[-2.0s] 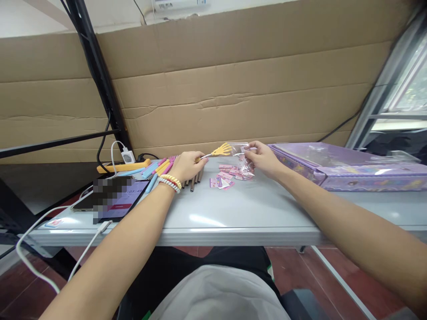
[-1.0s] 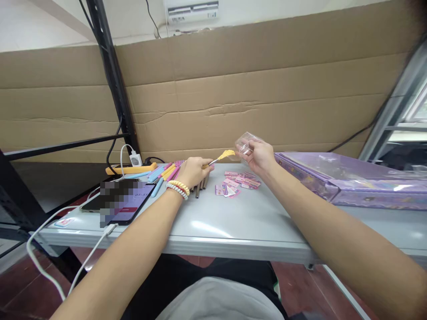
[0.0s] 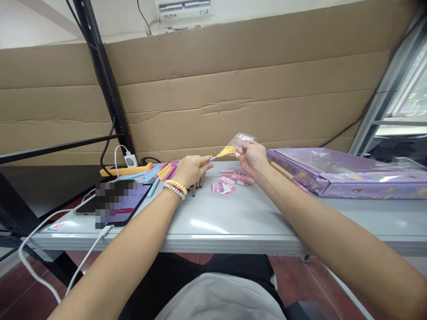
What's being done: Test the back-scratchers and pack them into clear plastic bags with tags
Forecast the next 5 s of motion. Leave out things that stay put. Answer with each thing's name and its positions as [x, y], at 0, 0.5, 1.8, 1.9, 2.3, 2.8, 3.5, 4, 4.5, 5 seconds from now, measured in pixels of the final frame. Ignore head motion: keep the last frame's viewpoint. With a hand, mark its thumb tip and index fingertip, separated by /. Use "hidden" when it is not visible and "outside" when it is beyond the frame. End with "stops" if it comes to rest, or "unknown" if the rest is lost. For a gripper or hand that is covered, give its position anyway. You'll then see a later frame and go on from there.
yellow hand-shaped back-scratcher: [213, 158] [213, 155] [215, 158] [215, 158] [215, 157] [228, 152] [231, 147] [231, 143] [231, 142] [220, 138]
clear plastic bag: [242, 141] [237, 142] [229, 151] [228, 151] [232, 147] [249, 141] [253, 124] [245, 120] [238, 128] [220, 132]
left hand: [213, 164]/[213, 157] [212, 164]/[212, 154] [215, 164]/[214, 156] [216, 164]/[215, 156] [215, 164]/[216, 154] [209, 171]/[208, 169] [217, 171]/[215, 162] [221, 171]/[217, 161] [219, 174]/[218, 165] [216, 170]/[208, 167]
right hand: [239, 147]/[246, 141] [235, 144]/[232, 143] [234, 142]/[227, 146] [232, 143]/[226, 148] [223, 147]/[223, 150] [242, 137]/[240, 138] [227, 146]/[226, 148] [219, 153]/[220, 155] [220, 155]/[221, 158] [210, 168]/[212, 168]

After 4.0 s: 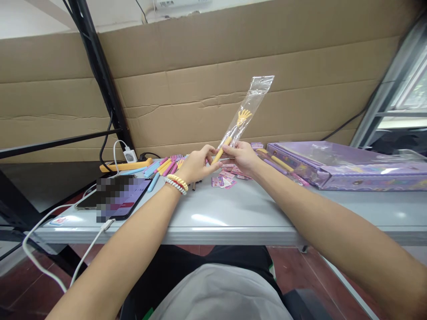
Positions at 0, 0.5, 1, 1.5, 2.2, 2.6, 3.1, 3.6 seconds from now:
yellow hand-shaped back-scratcher: [231, 137] [231, 136] [220, 132] [219, 133] [201, 142] [191, 145] [190, 146] [198, 142]
clear plastic bag: [246, 113] [238, 121] [220, 125] [221, 130] [198, 136] [189, 143] [187, 145] [193, 136]
left hand: [221, 165]/[217, 155] [219, 168]/[218, 159] [216, 164]/[208, 161] [217, 162]/[215, 146] [212, 147]/[206, 156] [203, 147]/[202, 153] [200, 148]/[201, 154] [213, 151]/[207, 153]
right hand: [219, 147]/[221, 149] [220, 150]/[221, 152] [210, 163]/[212, 162] [210, 161]/[212, 162] [212, 174]/[213, 174] [219, 154]/[221, 158] [213, 170]/[212, 171] [213, 162]/[217, 167]

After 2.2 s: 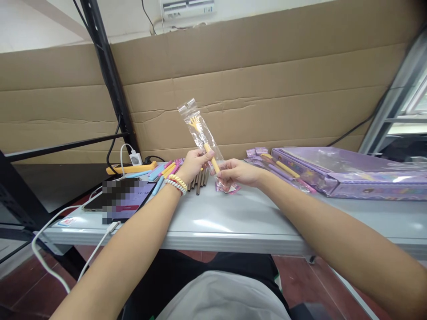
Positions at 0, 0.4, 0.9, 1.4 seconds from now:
yellow hand-shaped back-scratcher: [206, 147] [196, 149] [194, 151] [202, 147]
clear plastic bag: [203, 140] [194, 147] [192, 149] [198, 141]
left hand: [217, 152]/[211, 160] [207, 151]/[206, 157] [205, 152]/[205, 158] [217, 155]/[212, 157]
right hand: [216, 178]/[217, 179] [224, 159]/[226, 163] [218, 175]/[217, 176] [217, 167]/[221, 171]

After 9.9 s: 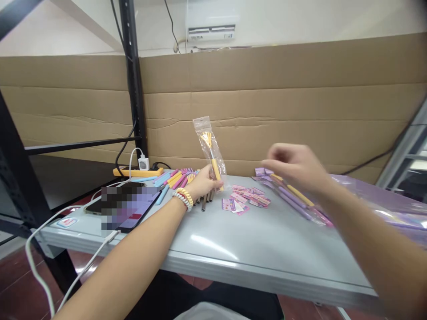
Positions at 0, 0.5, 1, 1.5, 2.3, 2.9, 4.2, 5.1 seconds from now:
yellow hand-shaped back-scratcher: [213, 160] [231, 170] [231, 172] [228, 170] [233, 171] [230, 175] [239, 183] [237, 177]
clear plastic bag: [210, 153] [233, 160] [234, 167] [236, 162] [243, 166] [238, 170] [244, 182] [247, 173]
left hand: [226, 184]/[223, 173] [236, 200]/[236, 190] [235, 196]/[234, 187] [218, 187]/[223, 181] [214, 184]/[220, 180] [213, 186]/[216, 187] [215, 189]/[223, 186] [215, 185]/[224, 180]
right hand: [259, 163]/[266, 167] [229, 194]/[237, 197] [229, 194]/[243, 204] [272, 177]/[278, 183] [256, 201]/[262, 197] [260, 203]/[264, 199] [280, 166]/[289, 173] [285, 167]/[285, 161]

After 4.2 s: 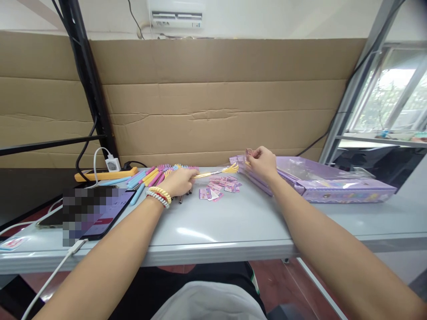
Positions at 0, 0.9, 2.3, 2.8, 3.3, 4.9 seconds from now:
clear plastic bag: [218, 172] [220, 163] [217, 163] [216, 167] stops
pink paper tag: [250, 155] [253, 152] [241, 154] [238, 158] stops
right hand: [248, 154]/[254, 159] [251, 155]/[251, 149] [246, 158]/[241, 153] [243, 161]/[246, 157] [244, 148]/[239, 154] [233, 160]/[237, 159]

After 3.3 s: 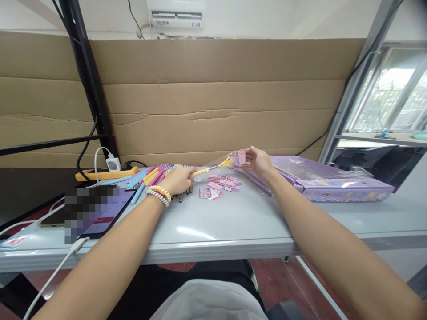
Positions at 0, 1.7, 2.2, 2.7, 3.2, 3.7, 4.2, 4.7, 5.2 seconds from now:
yellow hand-shaped back-scratcher: [209, 169] [212, 169] [213, 171] [215, 169] [192, 153] [193, 156] [196, 159] [260, 167] [259, 174]
clear plastic bag: [217, 165] [219, 167] [220, 168] [220, 166] [187, 143] [185, 147] [189, 152] [253, 165] [253, 171]
pink paper tag: [239, 157] [241, 158] [242, 161] [241, 156] [180, 112] [167, 124] [171, 133] [243, 157] [240, 156]
left hand: [191, 179]/[199, 173] [192, 180]/[200, 175] [193, 180]/[200, 177] [195, 179]/[202, 177] [202, 174]/[201, 169] [214, 173]/[208, 168] [215, 170]/[211, 172] [206, 168]/[204, 166] [206, 174]/[205, 172]
right hand: [244, 148]/[239, 153] [233, 160]/[237, 158] [237, 155]/[240, 160] [240, 149]/[242, 153] [213, 171]/[216, 167] [199, 189]/[210, 182] [210, 180]/[217, 181] [254, 163]/[263, 165] [261, 179]/[265, 175]

